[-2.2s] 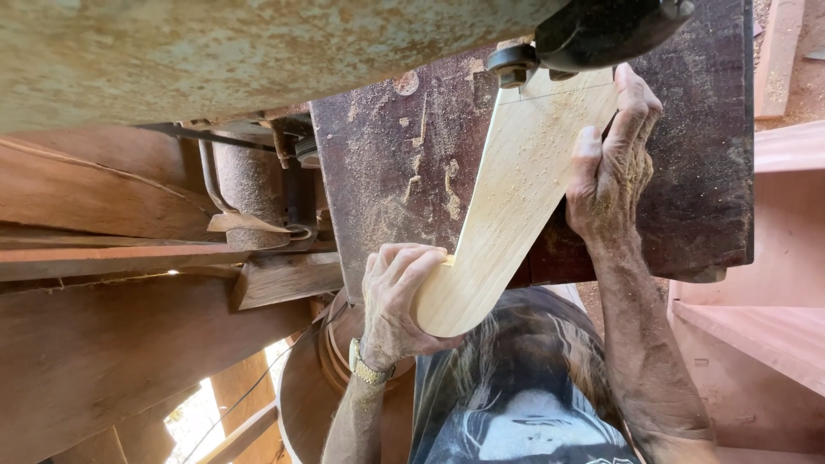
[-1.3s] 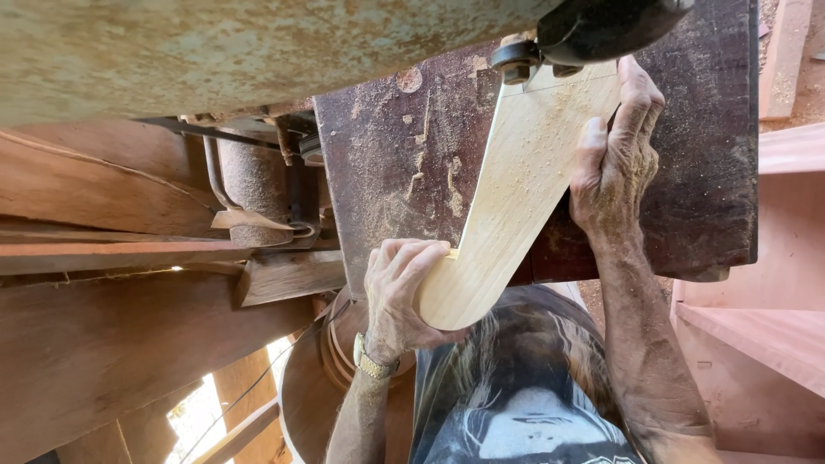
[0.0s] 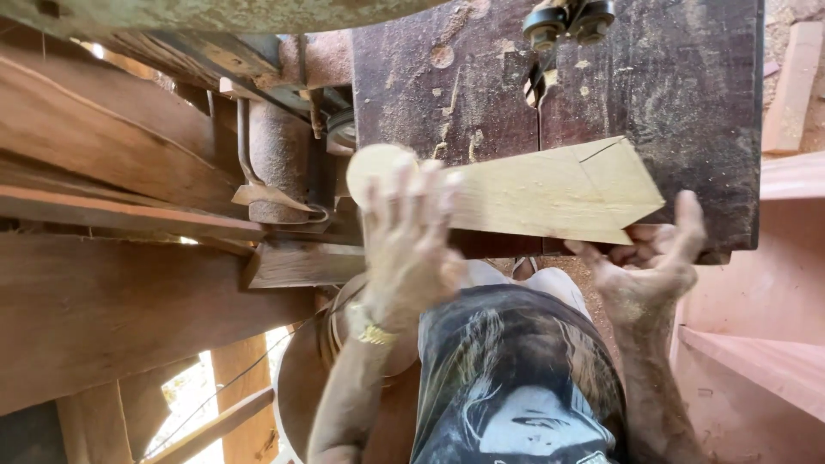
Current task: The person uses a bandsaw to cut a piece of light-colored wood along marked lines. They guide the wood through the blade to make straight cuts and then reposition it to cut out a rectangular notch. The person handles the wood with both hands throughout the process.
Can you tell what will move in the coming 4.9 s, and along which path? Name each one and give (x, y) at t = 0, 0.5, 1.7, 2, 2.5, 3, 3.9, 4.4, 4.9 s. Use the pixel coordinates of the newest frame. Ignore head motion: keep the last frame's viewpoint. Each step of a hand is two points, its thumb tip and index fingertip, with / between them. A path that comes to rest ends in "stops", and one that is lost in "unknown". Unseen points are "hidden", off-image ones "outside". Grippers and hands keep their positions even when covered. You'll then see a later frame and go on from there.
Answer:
light-colored wooden piece with a rounded end: (505, 196) (491, 144) (490, 101) (493, 97) (494, 97) (492, 91) (491, 86) stops
left hand: (437, 238)/(441, 170) (503, 224)/(488, 103) (508, 179)/(501, 35) (506, 176)/(502, 36) (506, 171)/(502, 34) (514, 162)/(504, 30) (510, 160)/(503, 29) (507, 157)/(503, 26) (509, 151)/(502, 24)
right hand: (577, 235)/(684, 192) (567, 214)/(613, 156) (543, 173)/(580, 115) (545, 171)/(580, 109) (544, 168)/(579, 109) (544, 165)/(577, 101) (545, 161)/(581, 94) stops

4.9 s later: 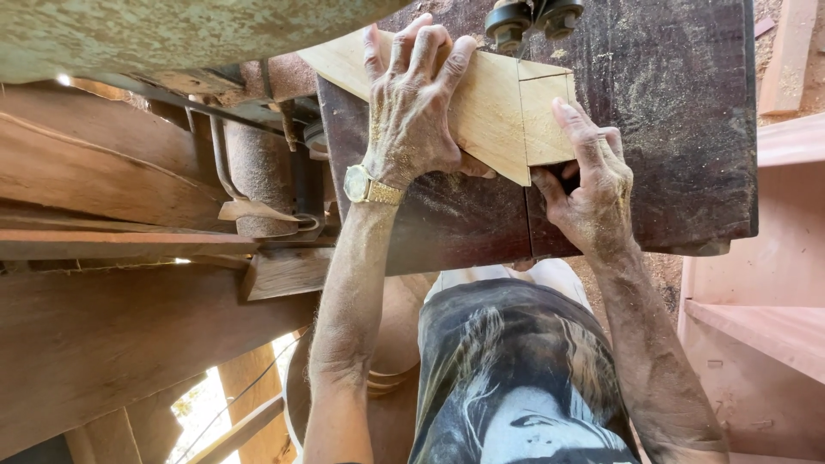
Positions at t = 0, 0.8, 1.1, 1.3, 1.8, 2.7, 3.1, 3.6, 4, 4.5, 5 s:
light-colored wooden piece with a rounded end: (464, 98) (464, 94) (466, 95) (464, 97) (465, 97) (472, 88) (472, 87) (468, 86) (451, 159) (468, 219) (525, 250)
left hand: (490, 164)/(470, 36) (490, 164)/(469, 35) (490, 166)/(469, 34) (490, 169)/(470, 35) (490, 165)/(467, 35) (483, 167)/(477, 25) (481, 161)/(477, 22) (482, 161)/(475, 17) (488, 215)/(462, 110) (466, 263)/(466, 172) (522, 286)/(519, 196)
right hand: (531, 171)/(560, 103) (530, 166)/(560, 102) (530, 163)/(560, 103) (528, 163)/(559, 103) (521, 167)/(557, 107) (522, 167)/(560, 109) (523, 165)/(559, 107) (523, 161)/(560, 103) (547, 224)/(591, 183) (577, 248)/(598, 228) (558, 327)/(555, 305)

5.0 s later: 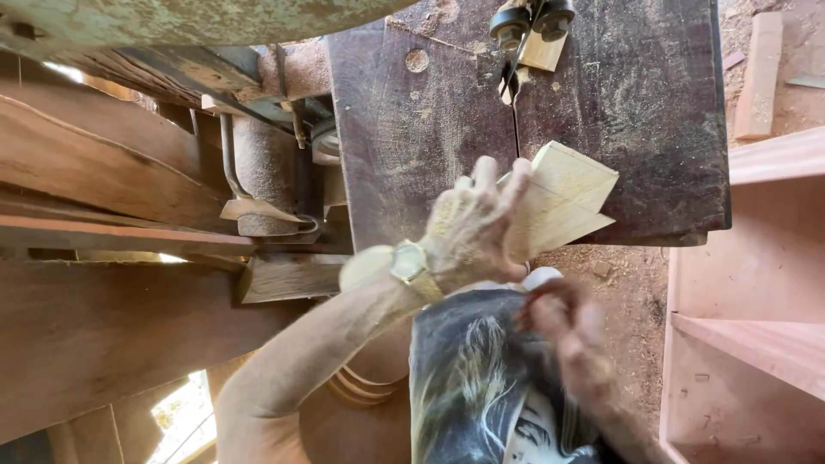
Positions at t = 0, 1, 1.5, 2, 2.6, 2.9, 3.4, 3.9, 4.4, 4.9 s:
light-colored wooden piece with a rounded end: (518, 222) (645, 219) (622, 197) (614, 173) (622, 173) (627, 172) (633, 165) (634, 165) (631, 160) (630, 158)
left hand: (515, 258)/(513, 169) (535, 220)/(532, 185) (520, 194)/(509, 164) (506, 171)/(504, 155) (503, 169)/(504, 152) (502, 168)/(505, 152) (505, 166)/(507, 149) (505, 165)/(506, 146) (502, 162)/(506, 143) (509, 156)/(510, 139)
right hand: (550, 298)/(547, 282) (686, 296)/(695, 252) (571, 231)/(611, 154) (576, 208)/(605, 132) (576, 203)/(607, 126) (569, 200)/(599, 122) (564, 198)/(596, 113) stops

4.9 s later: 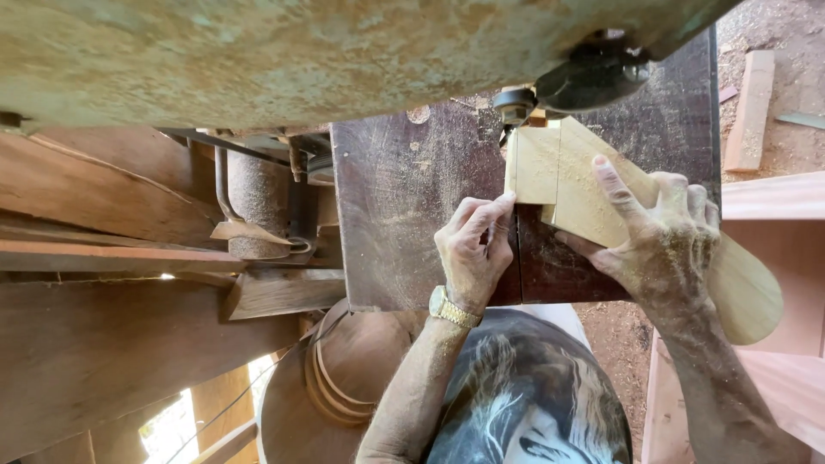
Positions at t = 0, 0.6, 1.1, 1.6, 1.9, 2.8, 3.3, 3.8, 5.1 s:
left hand: (510, 208)/(511, 193) (507, 206)/(508, 190) (504, 204)/(505, 190) (506, 209)/(508, 197) (505, 206)/(504, 197) (501, 203)/(502, 193) (501, 202)/(503, 189) (500, 201)/(503, 187) (619, 314)/(565, 236)
right hand: (563, 243)/(598, 163) (564, 241)/(597, 163) (564, 239)/(594, 159) (556, 246)/(594, 168) (549, 244)/(591, 170) (552, 242)/(589, 164) (556, 242)/(594, 167) (552, 240)/(595, 164) (580, 244)/(597, 154)

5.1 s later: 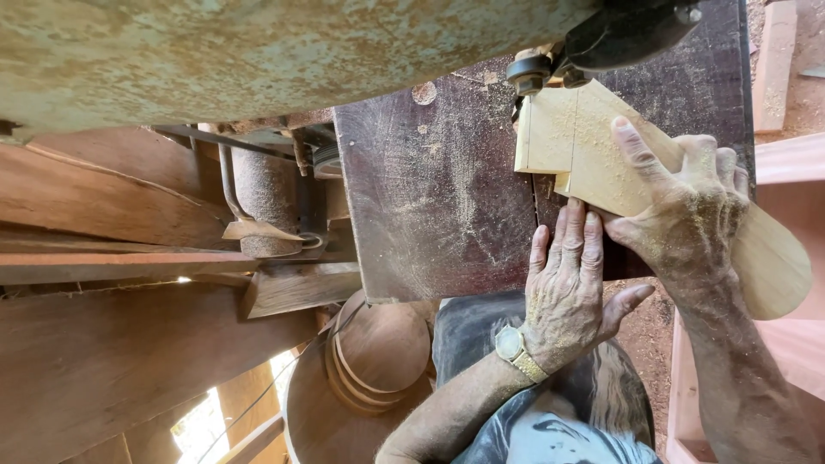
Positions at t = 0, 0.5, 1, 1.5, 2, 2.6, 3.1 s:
right hand: (603, 222)/(622, 125) (603, 223)/(624, 124) (604, 221)/(624, 119) (604, 218)/(625, 119) (605, 216)/(625, 116) (608, 203)/(628, 112) (608, 197)/(628, 109)

